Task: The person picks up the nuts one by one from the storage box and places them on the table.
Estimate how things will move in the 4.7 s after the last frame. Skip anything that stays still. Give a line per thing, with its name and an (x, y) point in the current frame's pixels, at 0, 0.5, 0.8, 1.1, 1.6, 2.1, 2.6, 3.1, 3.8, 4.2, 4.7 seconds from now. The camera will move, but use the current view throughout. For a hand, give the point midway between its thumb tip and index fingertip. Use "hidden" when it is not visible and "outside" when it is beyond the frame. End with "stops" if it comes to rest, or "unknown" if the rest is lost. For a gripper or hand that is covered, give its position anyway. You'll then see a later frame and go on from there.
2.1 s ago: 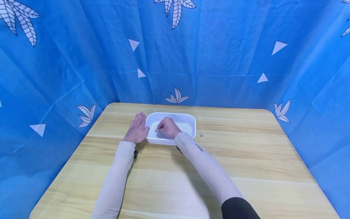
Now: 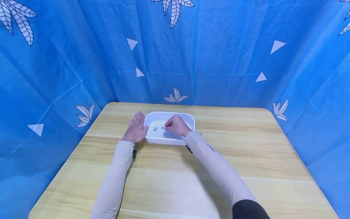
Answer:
small silver hex nut: (165, 127) (169, 126) (171, 125) (173, 125) (177, 124) (181, 123) (186, 122) (191, 122) (198, 124) (201, 127) (203, 131)
right hand: (162, 129) (166, 128) (168, 127) (171, 126) (175, 125) (179, 124) (184, 123) (189, 123) (196, 125) (199, 128) (201, 133)

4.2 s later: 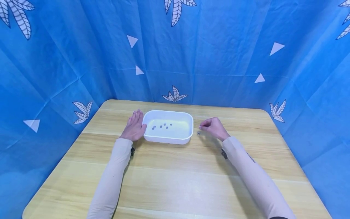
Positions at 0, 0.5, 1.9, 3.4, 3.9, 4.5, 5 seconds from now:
small silver hex nut: (200, 127) (202, 130) (202, 133) stops
right hand: (198, 128) (199, 132) (200, 135) (200, 135) (199, 124) (191, 119) (180, 119)

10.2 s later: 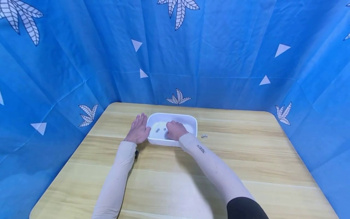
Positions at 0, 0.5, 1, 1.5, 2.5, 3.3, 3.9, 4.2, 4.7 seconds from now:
small silver hex nut: hidden hidden (170, 129) (171, 129) (174, 129) (177, 129) (181, 129) (184, 127) (188, 125)
right hand: (166, 132) (167, 133) (169, 133) (169, 131) (171, 132) (175, 131) (179, 129) (182, 129) (186, 127)

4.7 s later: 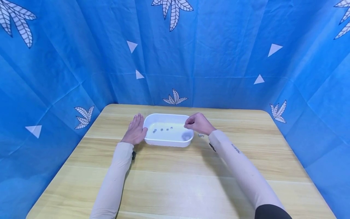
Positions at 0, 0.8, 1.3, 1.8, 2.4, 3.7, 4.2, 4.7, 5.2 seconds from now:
small silver hex nut: (185, 125) (194, 125) (200, 127) (203, 131) (206, 135) stops
right hand: (183, 127) (191, 126) (197, 129) (201, 132) (203, 136) (203, 137) (203, 137) (203, 138) (205, 131)

